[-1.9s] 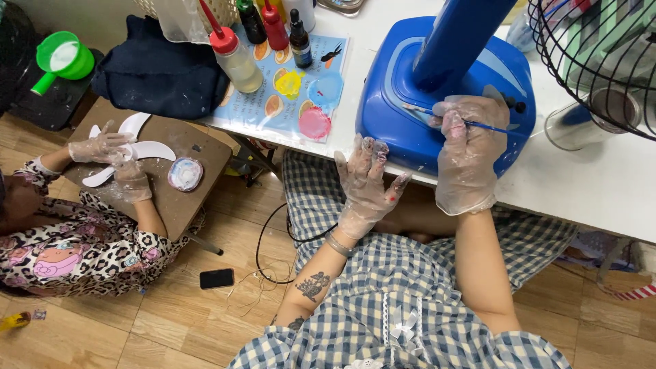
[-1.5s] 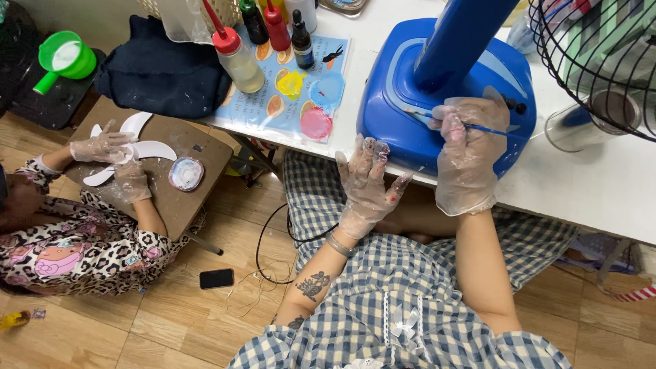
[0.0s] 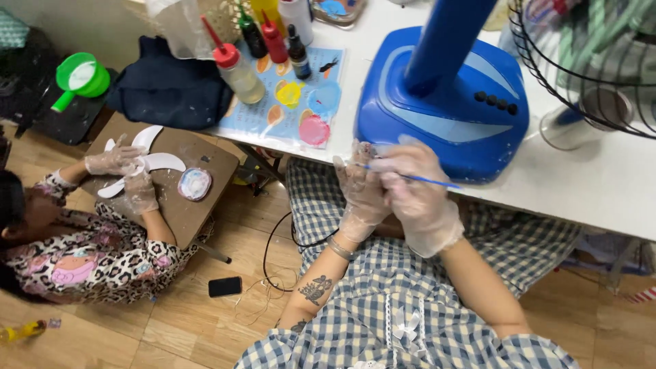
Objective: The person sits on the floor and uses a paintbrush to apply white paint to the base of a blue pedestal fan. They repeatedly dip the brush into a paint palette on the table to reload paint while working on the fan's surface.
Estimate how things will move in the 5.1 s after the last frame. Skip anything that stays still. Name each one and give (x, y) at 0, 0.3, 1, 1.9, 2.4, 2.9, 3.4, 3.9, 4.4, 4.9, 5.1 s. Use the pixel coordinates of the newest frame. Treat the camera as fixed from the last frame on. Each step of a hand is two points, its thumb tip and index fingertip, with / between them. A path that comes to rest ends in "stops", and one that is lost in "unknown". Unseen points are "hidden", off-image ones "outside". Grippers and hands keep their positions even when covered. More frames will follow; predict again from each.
thin blue paintbrush: (408, 176) (338, 76) (340, 70) (449, 115) (448, 107) (445, 105) (444, 109) (556, 178) (359, 124) (342, 70) (343, 72)
left hand: (392, 176)/(374, 153) (403, 183)/(383, 152) (402, 182)/(380, 154) (390, 170)/(402, 176) (392, 168)/(401, 175) (388, 166)/(401, 175) (389, 167)/(402, 177) (403, 180)/(380, 158) (403, 184)/(376, 149) (403, 186)/(383, 154) (402, 185)/(385, 155)
right hand: (392, 168)/(378, 165) (330, 78)/(336, 84) (331, 75)/(329, 80) (429, 109)/(420, 107) (424, 103)/(423, 105) (416, 100)/(419, 103) (420, 105)/(418, 107) (542, 170)/(541, 157) (343, 122)/(339, 127) (333, 76)/(331, 74) (335, 75)/(341, 78)

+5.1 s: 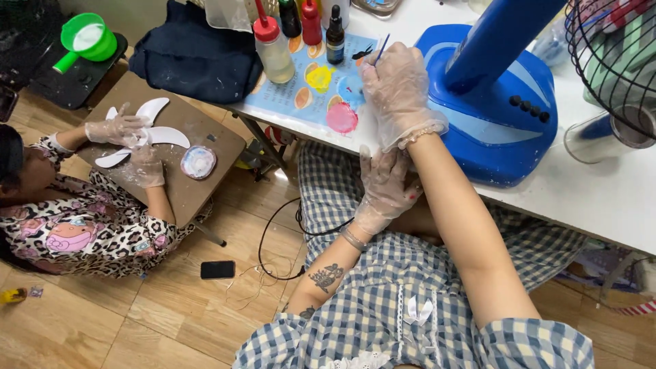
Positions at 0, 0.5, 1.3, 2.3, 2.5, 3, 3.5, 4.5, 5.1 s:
thin blue paintbrush: (375, 60) (382, 58) (371, 65) (378, 61) (444, 75) (470, 91) (466, 92) (472, 90) (377, 73)
right hand: (368, 62)/(372, 67) (374, 58)/(374, 66) (364, 63)/(372, 80) (365, 58)/(361, 72) (421, 65)/(408, 70) (451, 86)/(439, 84) (449, 88)/(438, 87) (453, 88)/(442, 93) (362, 78)/(364, 78)

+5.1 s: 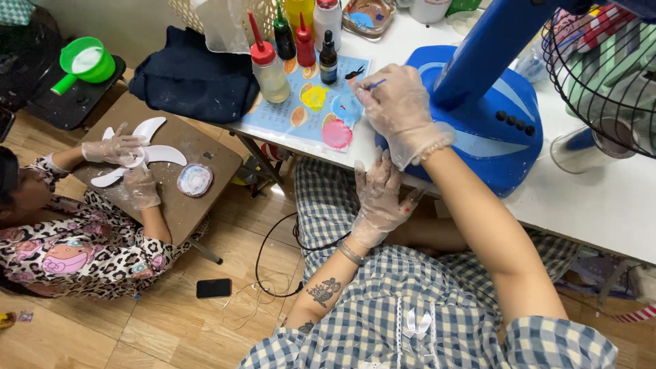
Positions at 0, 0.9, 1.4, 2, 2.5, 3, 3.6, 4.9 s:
thin blue paintbrush: (368, 88) (426, 177) (586, 244) (619, 132) outside (647, 258) (636, 249) outside
blue pedestal fan: (461, 89) (461, 89) (461, 89) (461, 89) (461, 89) (467, 93) (453, 107) (462, 111)
left hand: (421, 188)/(399, 159) (415, 192)/(405, 168) (417, 190)/(395, 159) (426, 165)/(381, 127) (498, 86)/outside (514, 69)/(503, 43) (518, 72)/(467, 50) (541, 98)/(500, 54)
right hand: (354, 93)/(356, 93) (409, 170)/(396, 155) (586, 231)/(571, 222) (643, 132)/(640, 146) (655, 186)/(642, 189) (648, 244)/(622, 252) (637, 235)/(623, 242) outside

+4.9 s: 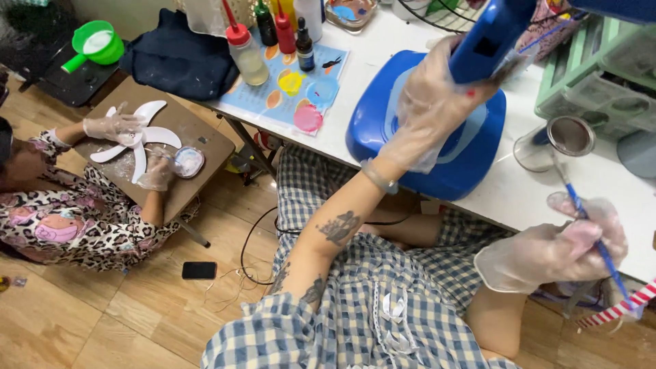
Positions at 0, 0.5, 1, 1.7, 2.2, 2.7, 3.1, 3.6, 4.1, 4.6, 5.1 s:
thin blue paintbrush: (588, 222) (361, 117) (345, 68) (352, 70) (357, 65) (352, 69) (353, 68) (346, 68) (352, 70) (351, 69) (342, 71)
blue pedestal fan: (436, 103) (443, 113) stops
left hand: (493, 84)/(462, 42) (323, 193)/(323, 190) (322, 198)/(323, 196) (324, 195)/(323, 199) (322, 195)/(323, 197) stops
right hand: (600, 230)/(596, 222) (350, 113)/(349, 117) (338, 71)/(334, 72) (346, 80)/(345, 84) (348, 72)/(350, 76) (344, 75)/(343, 81) (346, 72)/(350, 86) (340, 74)/(336, 84) (344, 73)/(349, 83) (340, 74)/(339, 77) (336, 74)/(327, 80)

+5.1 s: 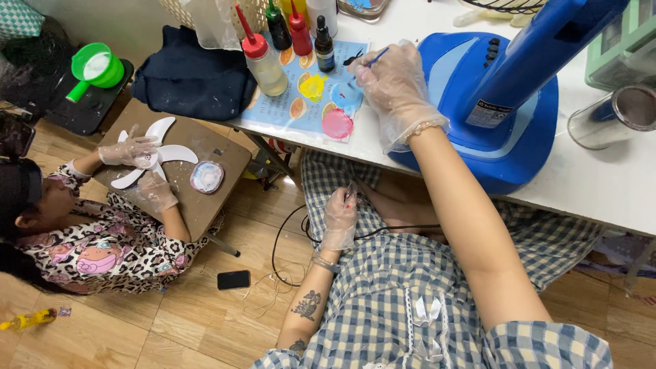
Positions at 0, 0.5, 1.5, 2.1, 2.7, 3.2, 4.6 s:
thin blue paintbrush: (369, 64) (372, 66) (375, 62) (381, 56) (382, 60) (368, 65) (550, 154)
right hand: (364, 68)/(353, 76) (362, 76)/(359, 78) (369, 64)/(375, 78) (373, 57)/(378, 68) (373, 64)/(373, 78) (361, 68)/(352, 75) (524, 149)/(516, 150)

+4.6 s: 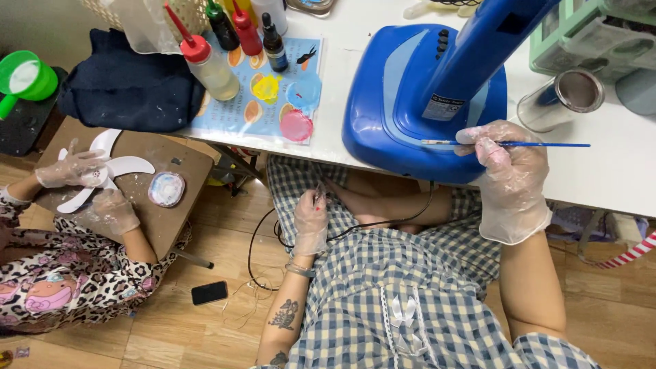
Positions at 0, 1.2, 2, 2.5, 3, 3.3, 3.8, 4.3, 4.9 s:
thin blue paintbrush: (506, 144) (510, 141) (537, 142) (507, 139) (518, 141) (537, 141) (540, 141) (595, 82) (445, 147)
right hand: (483, 140)/(475, 141) (485, 138)/(480, 140) (514, 136)/(500, 145) (484, 130)/(481, 132) (495, 131)/(490, 136) (524, 133)/(510, 142) (528, 131)/(513, 135) (578, 78)/(586, 84) (411, 147)/(411, 141)

